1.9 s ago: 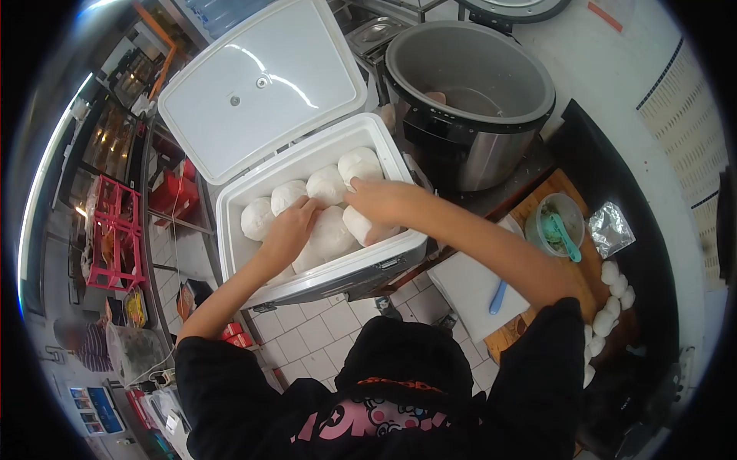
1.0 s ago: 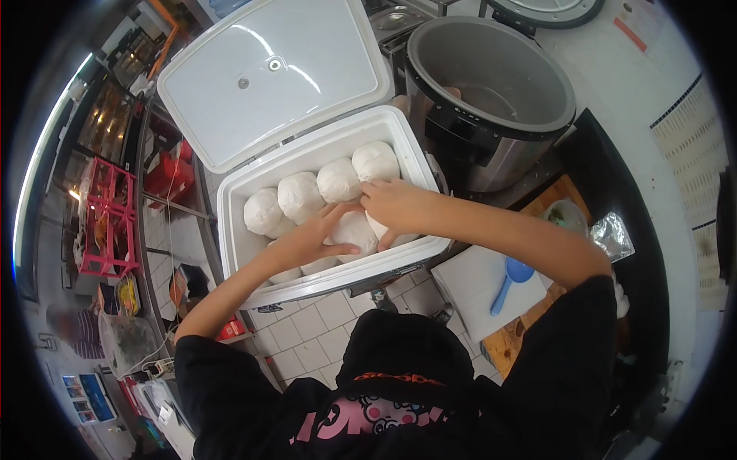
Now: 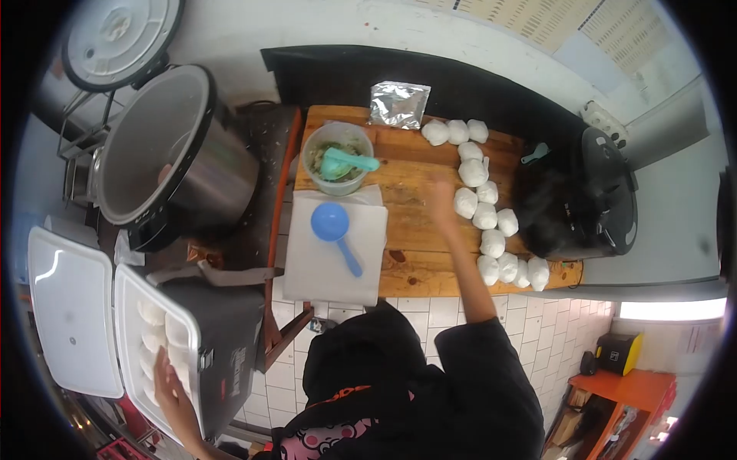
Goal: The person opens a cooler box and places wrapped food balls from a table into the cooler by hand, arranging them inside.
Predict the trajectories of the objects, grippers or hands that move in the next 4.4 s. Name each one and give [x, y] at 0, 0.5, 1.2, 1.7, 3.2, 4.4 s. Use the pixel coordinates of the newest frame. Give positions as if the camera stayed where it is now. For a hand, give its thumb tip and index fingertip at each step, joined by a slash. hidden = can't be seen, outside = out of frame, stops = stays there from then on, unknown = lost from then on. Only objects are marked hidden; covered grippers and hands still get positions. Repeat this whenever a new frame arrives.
white wrapped food ball: [473, 172] [464, 167] [417, 221] [418, 231] [180, 410] [181, 419]
white wrapped food ball: [470, 152] [470, 152] [470, 152] [470, 152] [167, 300] [183, 391]
left hand: [169, 369]/[160, 350] [399, 224]/[404, 222] [392, 210]/[417, 212] [405, 217]/[419, 220] [169, 404]/[167, 398] [160, 403]/[139, 384]
right hand: [423, 187]/[428, 180] [454, 178]/[473, 157] [442, 232]/[435, 220] [439, 231]/[434, 227] [160, 300]/[144, 267] [172, 386]/[159, 377]

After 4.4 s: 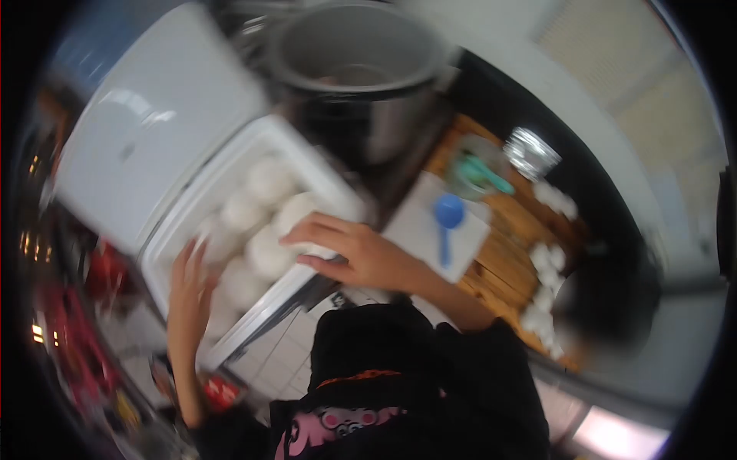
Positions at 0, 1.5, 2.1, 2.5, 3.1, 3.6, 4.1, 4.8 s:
white wrapped food ball: [544, 192] [451, 270] [180, 265] stops
white wrapped food ball: [557, 200] hidden [521, 157] [200, 209] [198, 238] [205, 235] [212, 232] [212, 232]
white wrapped food ball: [569, 209] [569, 209] [569, 209] [569, 209] [569, 209] [569, 209] [562, 211] [228, 191]
left hand: [213, 279]/[203, 242] [445, 233]/[464, 242] [152, 252]/[157, 245] [160, 259]/[156, 252] [182, 263]/[160, 234] [213, 248]/[191, 224] [232, 287]/[230, 277] [220, 242]/[195, 211]
right hand: [309, 261]/[293, 243] [546, 198]/[559, 192] [532, 162]/[526, 144] [204, 234]/[191, 190] [205, 258]/[181, 215] [542, 196]/[543, 195] [554, 207]/[562, 203] [231, 218]/[218, 169]

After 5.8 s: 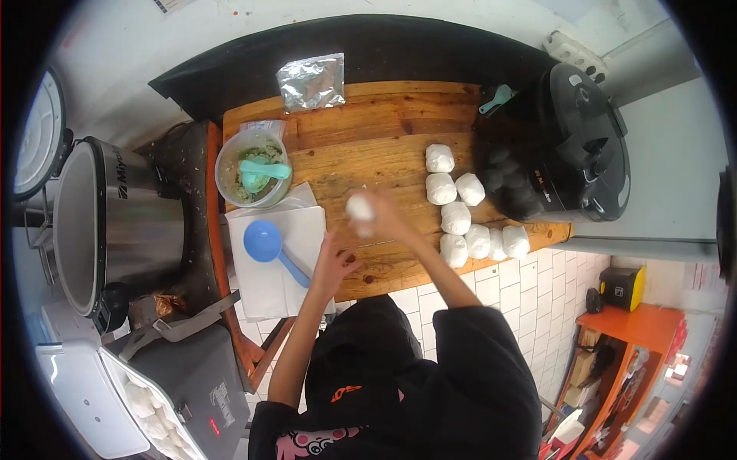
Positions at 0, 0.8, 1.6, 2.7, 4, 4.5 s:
white wrapped food ball: [360, 208] [130, 411] [126, 376] stops
white wrapped food ball: [440, 189] [382, 180] [154, 401] hidden [155, 399] [155, 399]
white wrapped food ball: [470, 189] [470, 189] [470, 189] [457, 181] [167, 419] [167, 425]
white wrapped food ball: [439, 159] [439, 159] [439, 159] [439, 159] [129, 415] [183, 442]
left hand: [329, 235]/[346, 231] [115, 426]/[113, 408] [119, 413]/[108, 402] [218, 336]/[219, 325] [156, 432]/[153, 419] [192, 452]/[182, 452]
right hand: [354, 223]/[358, 193] [379, 186]/[387, 158] [168, 418]/[142, 404] [447, 191]/[467, 174] [136, 406]/[110, 387] [193, 452]/[172, 442]

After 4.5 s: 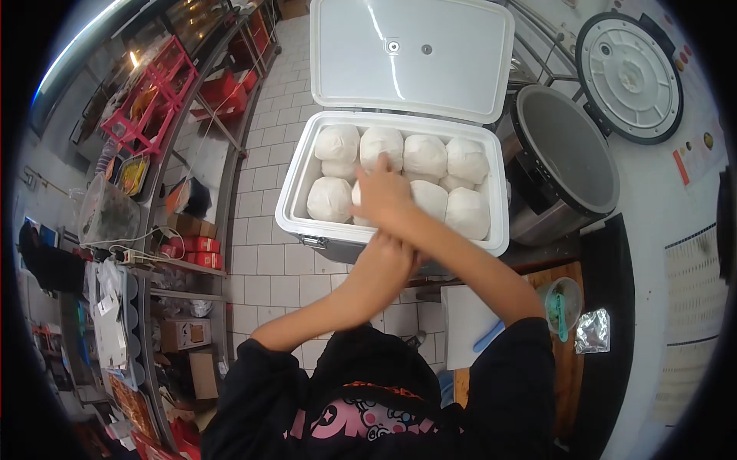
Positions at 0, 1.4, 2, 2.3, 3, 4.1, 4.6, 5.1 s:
white wrapped food ball: hidden [506, 424] [481, 327] [327, 186] [327, 196] stops
white wrapped food ball: [477, 443] [477, 443] [479, 447] [478, 446] [559, 298] [333, 157] [346, 164] [347, 164]
left hand: [425, 257]/[415, 231] [503, 380]/[501, 381] [498, 343]/[511, 298] [332, 168]/[314, 151] [331, 174]/[334, 169] [316, 190]/[308, 174] [324, 155]/[331, 135] [389, 210]/[401, 189]
right hand: [344, 204]/[357, 170] [506, 420]/[517, 425] [480, 434]/[491, 450] [484, 434]/[496, 446] [566, 309]/[573, 265] [346, 179]/[319, 151] [352, 177]/[347, 138] [495, 438]/[498, 447]

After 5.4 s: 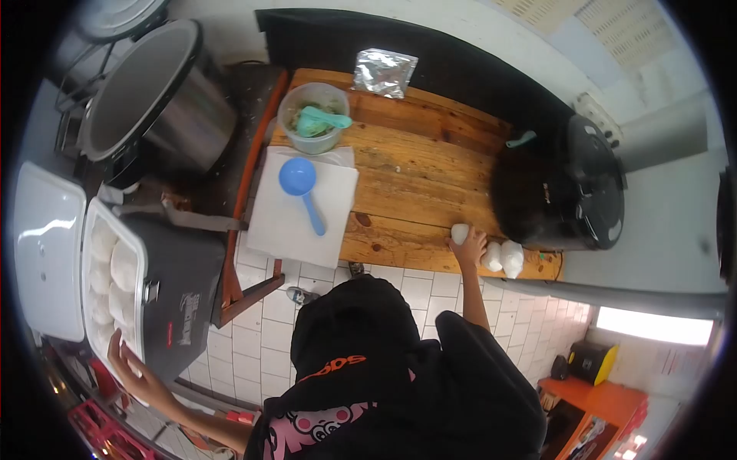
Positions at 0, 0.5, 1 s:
white wrapped food ball: [462, 235] [139, 244] [94, 320]
left hand: [122, 347]/[115, 332] [104, 322]/[98, 304] [124, 333]/[102, 315]
right hand: [451, 239]/[473, 225] [150, 268]/[124, 211] [108, 327]/[89, 320]

